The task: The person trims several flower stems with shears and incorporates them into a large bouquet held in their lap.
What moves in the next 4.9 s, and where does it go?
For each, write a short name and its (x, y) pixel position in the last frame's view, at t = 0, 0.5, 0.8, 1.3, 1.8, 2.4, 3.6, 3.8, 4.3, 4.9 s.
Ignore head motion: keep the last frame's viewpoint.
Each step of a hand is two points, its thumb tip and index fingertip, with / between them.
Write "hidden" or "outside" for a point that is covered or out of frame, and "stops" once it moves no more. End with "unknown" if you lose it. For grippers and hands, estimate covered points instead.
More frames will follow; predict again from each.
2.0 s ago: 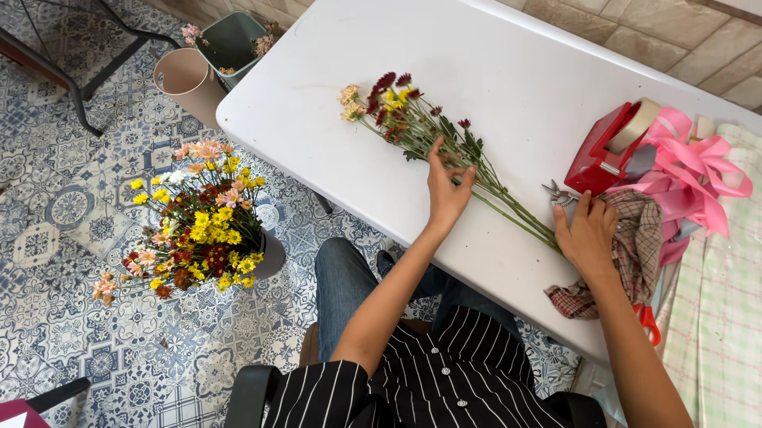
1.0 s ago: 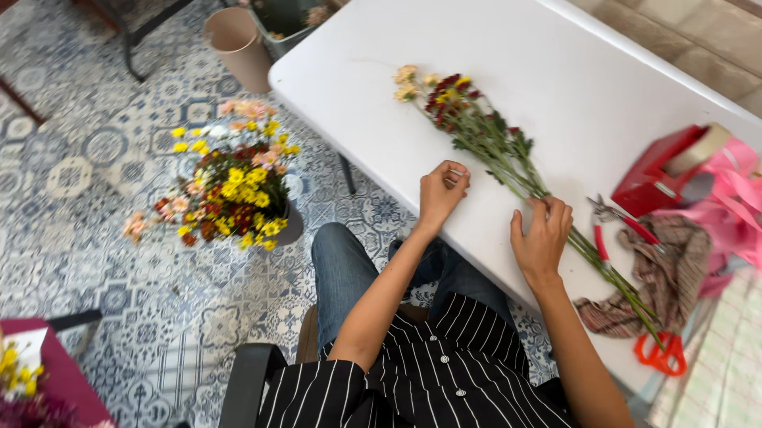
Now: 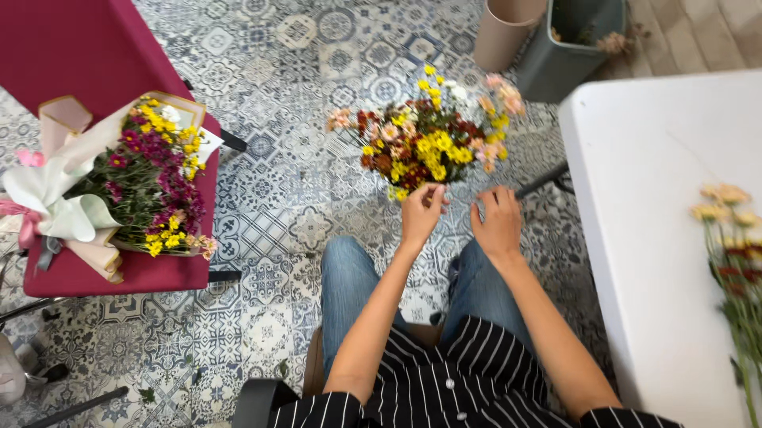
white chrysanthemum stem: (460, 97) (460, 97) (460, 97) (460, 97) (460, 97) (460, 97) (462, 113) (454, 115) (434, 129) (448, 116)
left hand: (441, 189)/(447, 191) (413, 161)/(403, 151) (400, 160)/(388, 149) (407, 165)/(389, 147) (417, 131)/(417, 115) (415, 178)/(414, 178) (436, 136)/(435, 122) (445, 128)/(443, 114) (427, 129)/(428, 141) (442, 107)/(445, 115)
right hand: (476, 203)/(479, 202) (430, 169)/(431, 159) (422, 162)/(421, 153) (434, 166)/(440, 143) (424, 139)/(421, 123) (429, 129)/(430, 127) (461, 125)/(461, 129) (455, 125)/(457, 135) (442, 155)/(439, 153) (438, 149)/(441, 148)

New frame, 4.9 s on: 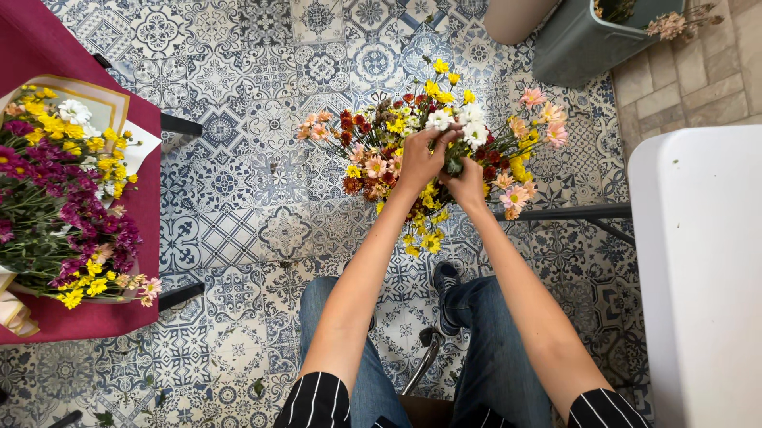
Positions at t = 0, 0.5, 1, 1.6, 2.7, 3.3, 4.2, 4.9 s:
white chrysanthemum stem: (458, 138) (490, 142) (498, 142) (518, 179) outside outside outside outside
left hand: (454, 133)/(456, 142) (449, 197)/(444, 168) (415, 211)/(424, 201) (450, 218)/(453, 194) outside outside outside outside
right hand: (440, 171)/(443, 170) (454, 174)/(459, 167) (460, 176)/(462, 168) (480, 195)/(480, 188) outside outside outside outside

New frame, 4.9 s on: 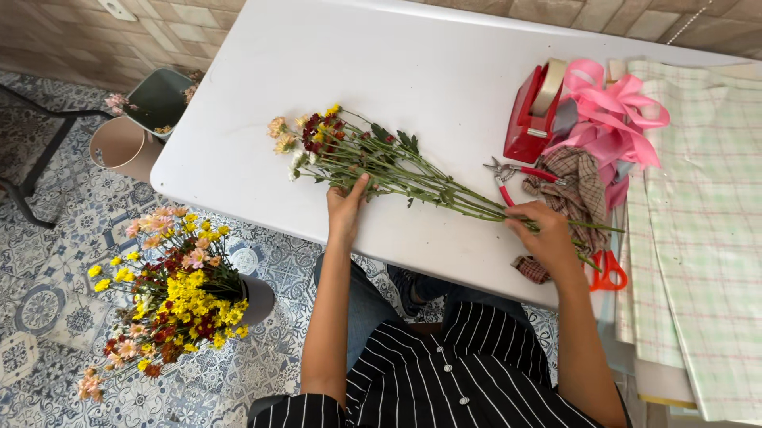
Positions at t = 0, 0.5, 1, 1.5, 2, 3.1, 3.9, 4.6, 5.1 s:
red-handled pruning shears: (511, 177) (507, 178) (611, 201) (623, 288) stops
left hand: (366, 173)/(357, 178) (370, 172)/(356, 172) (365, 172)/(348, 172) (357, 170)/(341, 167) (356, 168)/(341, 165) (355, 170)/(340, 166) (354, 170)/(339, 167) stops
right hand: (508, 218)/(504, 211) (499, 204)/(514, 160) (585, 199)/(595, 179) (614, 278)/(603, 277) (617, 276)/(607, 274) (624, 276)/(613, 272) (620, 275)/(610, 273) (617, 280)/(611, 288) (619, 280)/(614, 284)

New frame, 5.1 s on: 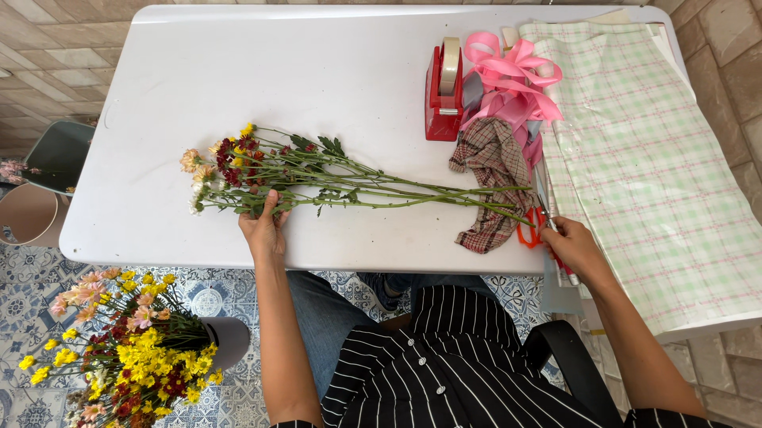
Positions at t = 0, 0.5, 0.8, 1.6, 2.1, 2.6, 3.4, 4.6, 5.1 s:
white chrysanthemum stem: (333, 200) (330, 198) (324, 184) (327, 168) (284, 167) stops
red-handled pruning shears: (554, 233) (557, 183) (487, 148) (451, 150) (420, 147) (340, 115) (342, 111) stops
left hand: (271, 190)/(258, 191) (273, 188)/(257, 184) (293, 168)/(268, 156) (309, 149)/(260, 158) (268, 181)/(252, 176) (238, 255)/(240, 249) (184, 314)/(190, 308) (203, 256)/(200, 245) (207, 252)/(203, 241)
right hand: (547, 232)/(545, 237) (540, 189)/(556, 168) (469, 156)/(479, 126) (438, 165)/(448, 138) (405, 162)/(413, 135) (320, 136)/(327, 117) (299, 121)/(305, 104) (278, 124)/(289, 124) (276, 133)/(287, 127)

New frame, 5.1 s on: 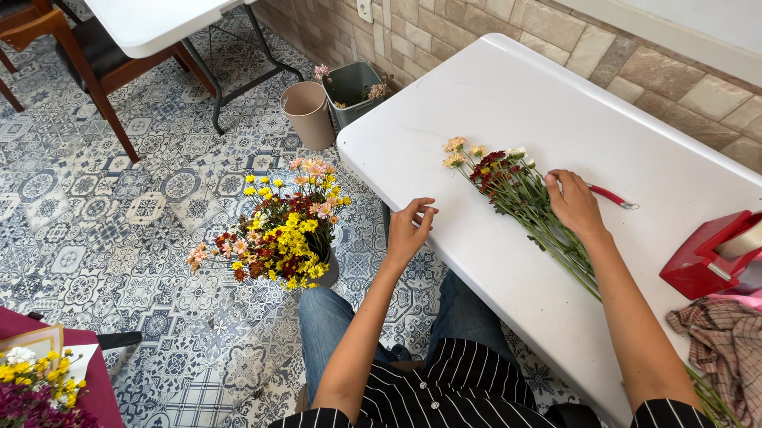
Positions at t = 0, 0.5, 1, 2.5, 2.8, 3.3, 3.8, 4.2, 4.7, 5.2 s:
left hand: (430, 211)/(434, 202) (429, 211)/(433, 201) (367, 222)/(369, 213) (245, 269)/(234, 262) (250, 254)/(247, 255) (246, 250)/(248, 253) (242, 243)/(245, 243) (240, 265)/(240, 262) (268, 252)/(272, 255) (268, 252)/(265, 263)
right hand: (548, 175)/(550, 175) (535, 180)/(545, 171) (419, 194)/(422, 175) (265, 250)/(263, 242) (268, 244)/(264, 242) (270, 241)/(265, 240) (263, 235)/(259, 234) (263, 239)/(263, 241) (267, 243)/(267, 245) (274, 243)/(271, 246)

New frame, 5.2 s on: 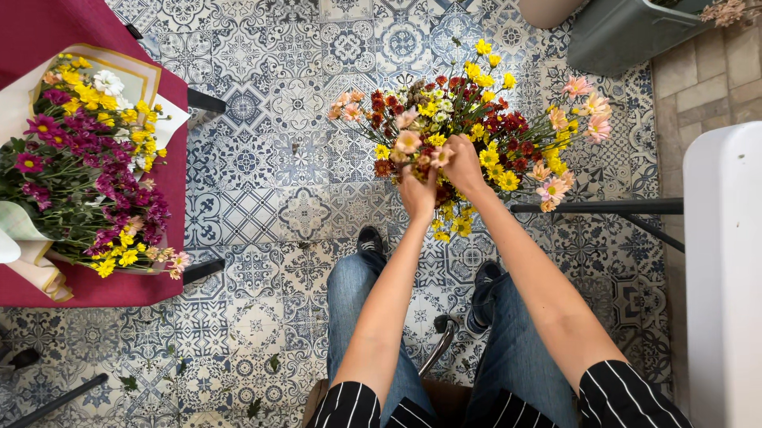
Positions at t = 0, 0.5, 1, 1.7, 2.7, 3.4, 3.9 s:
pale pink chrysanthemum stem: (414, 145) (420, 149) (423, 143) (415, 140) (416, 127) (411, 133) (425, 145)
left hand: (435, 166)/(419, 171) (428, 168)/(426, 179) (429, 188)/(427, 191) (412, 150)/(413, 151) (409, 151)/(417, 144) (417, 169)/(427, 140) (436, 174)/(428, 168)
right hand: (448, 157)/(443, 159) (441, 153)/(447, 155) (446, 143)/(448, 146) (444, 151)/(441, 148) (426, 161)/(431, 152) (435, 149)/(431, 151) (437, 150)/(435, 146)

